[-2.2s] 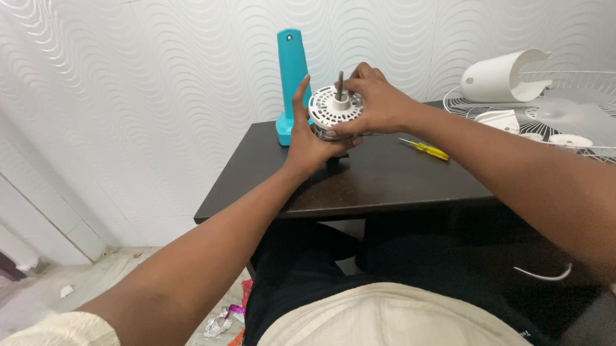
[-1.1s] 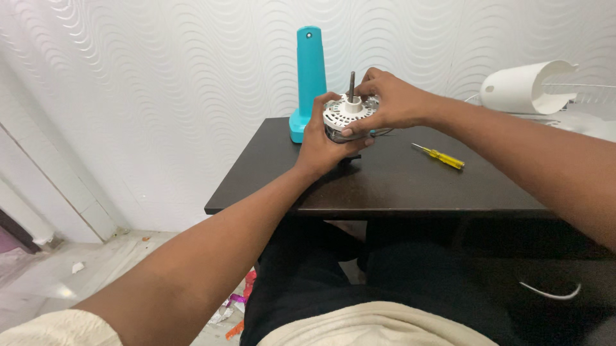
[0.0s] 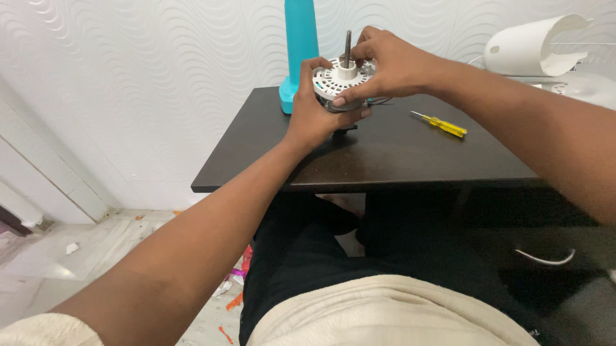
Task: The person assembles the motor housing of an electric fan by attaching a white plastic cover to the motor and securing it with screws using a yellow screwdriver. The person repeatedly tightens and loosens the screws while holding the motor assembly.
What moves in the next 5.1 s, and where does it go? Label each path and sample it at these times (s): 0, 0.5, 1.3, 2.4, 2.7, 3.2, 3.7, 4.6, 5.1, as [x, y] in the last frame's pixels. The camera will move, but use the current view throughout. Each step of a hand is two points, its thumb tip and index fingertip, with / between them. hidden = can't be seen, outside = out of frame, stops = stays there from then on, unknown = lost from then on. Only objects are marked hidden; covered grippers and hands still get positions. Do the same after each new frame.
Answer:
fan motor with white slotted cover: [343, 85] [345, 85] [347, 85] [347, 85] [348, 85] [346, 84] [350, 84] [347, 86] [360, 95]
left hand: [367, 112]/[329, 65] [372, 118]/[334, 58] [374, 119]/[333, 59] [374, 116]/[336, 67] [375, 117]/[338, 66] [373, 113]/[335, 66] [374, 111]/[336, 69] [374, 113]/[329, 59] [377, 127]/[345, 65]
right hand: [345, 106]/[359, 57] [348, 117]/[357, 63] [349, 117]/[359, 62] [349, 124]/[357, 66] [349, 124]/[357, 65] [344, 118]/[359, 60] [366, 75]/[391, 44] [373, 120]/[364, 77] [367, 135]/[375, 87]

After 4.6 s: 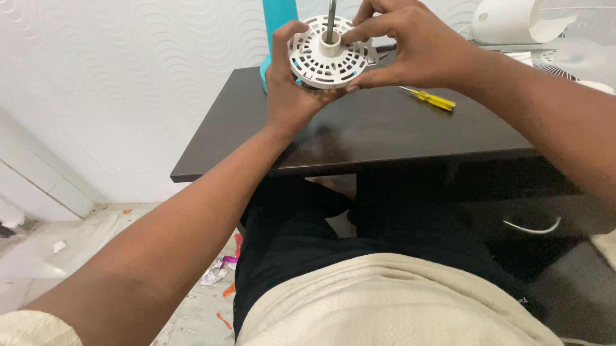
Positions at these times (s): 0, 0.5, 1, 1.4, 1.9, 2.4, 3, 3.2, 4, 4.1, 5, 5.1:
fan motor with white slotted cover: [328, 56] [344, 66] [329, 70] [330, 78] [331, 78] [328, 72] [328, 72] [328, 72] [331, 75] stops
left hand: [359, 85]/[307, 25] [364, 101]/[325, 32] [344, 102]/[303, 21] [344, 108]/[323, 45] [340, 104]/[321, 52] [338, 101]/[321, 50] [338, 102]/[322, 53] stops
right hand: [359, 94]/[347, 45] [354, 110]/[359, 56] [336, 112]/[336, 58] [337, 124]/[337, 64] [340, 123]/[340, 62] [345, 114]/[337, 55] [353, 112]/[339, 53] [366, 52]/[348, 23] [345, 49]/[333, 42] [345, 49]/[332, 42] [336, 58]/[336, 46] [338, 60]/[337, 49]

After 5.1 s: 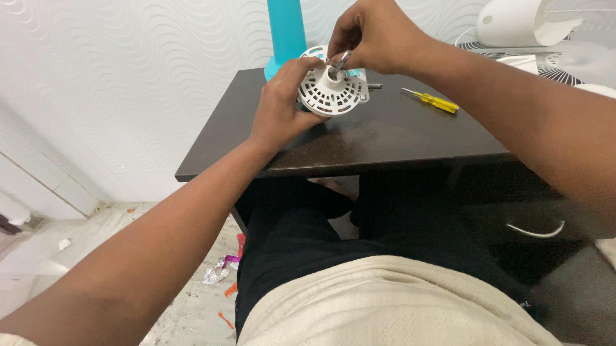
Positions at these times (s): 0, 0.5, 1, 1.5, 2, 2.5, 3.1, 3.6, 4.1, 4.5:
right hand: [338, 67]/[337, 56] [338, 66]/[334, 55] [341, 50]/[343, 42] [335, 52]/[338, 41] [338, 59]/[334, 47] [335, 64]/[334, 52] [337, 65]/[333, 52] [330, 63]/[329, 52] [330, 63]/[332, 54] [330, 64]/[327, 54]

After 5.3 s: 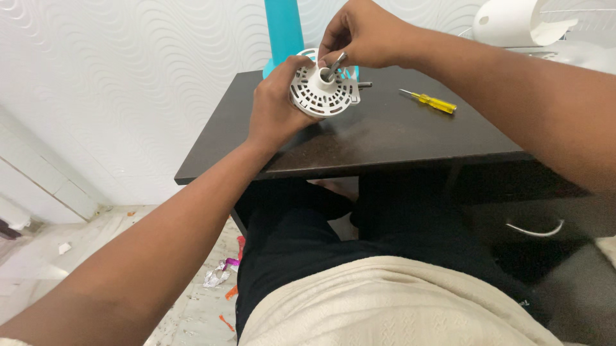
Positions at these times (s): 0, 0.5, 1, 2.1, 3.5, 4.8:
left hand: [336, 107]/[310, 62] [334, 111]/[310, 57] [335, 106]/[306, 46] [334, 107]/[310, 56] stops

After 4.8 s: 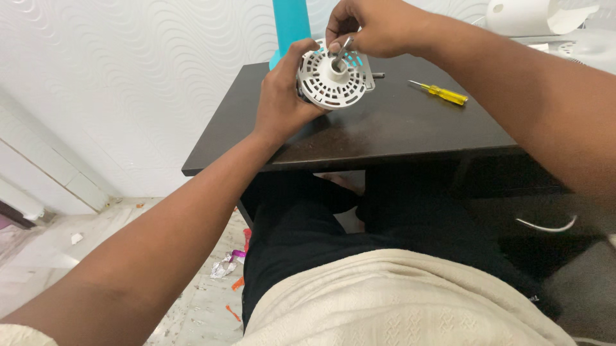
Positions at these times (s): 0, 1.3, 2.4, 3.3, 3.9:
left hand: [342, 99]/[316, 42] [338, 100]/[316, 45] [343, 98]/[314, 46] [338, 98]/[311, 49] [337, 92]/[305, 49]
right hand: [332, 51]/[335, 45] [338, 47]/[337, 40] [337, 46]/[336, 39] [336, 46]/[336, 43] [330, 45]/[320, 38]

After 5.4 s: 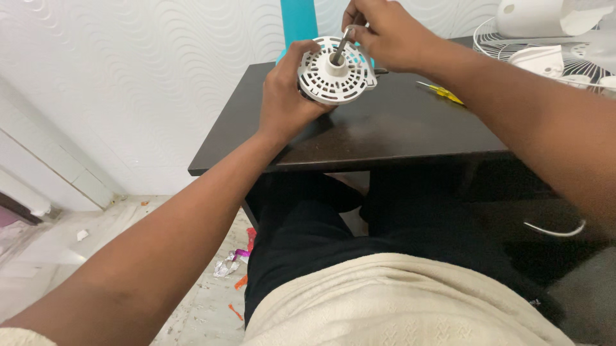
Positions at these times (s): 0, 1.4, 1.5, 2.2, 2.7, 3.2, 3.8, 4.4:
fan motor with white slotted cover: [334, 71] [333, 67] [333, 66] [332, 66] [332, 66] [339, 70] [324, 62] [328, 47]
left hand: [344, 96]/[316, 48] [353, 98]/[316, 36] [353, 97]/[316, 36] [351, 96]/[323, 48] [351, 97]/[323, 50] [351, 104]/[328, 52] [341, 86]/[311, 47] [342, 70]/[312, 33]
right hand: [348, 31]/[348, 28] [346, 22]/[347, 19] [347, 22]/[349, 18] [346, 23]/[348, 20] [349, 23]/[351, 19] [345, 23]/[347, 22] [415, 34]/[416, 34] [437, 68]/[436, 62]

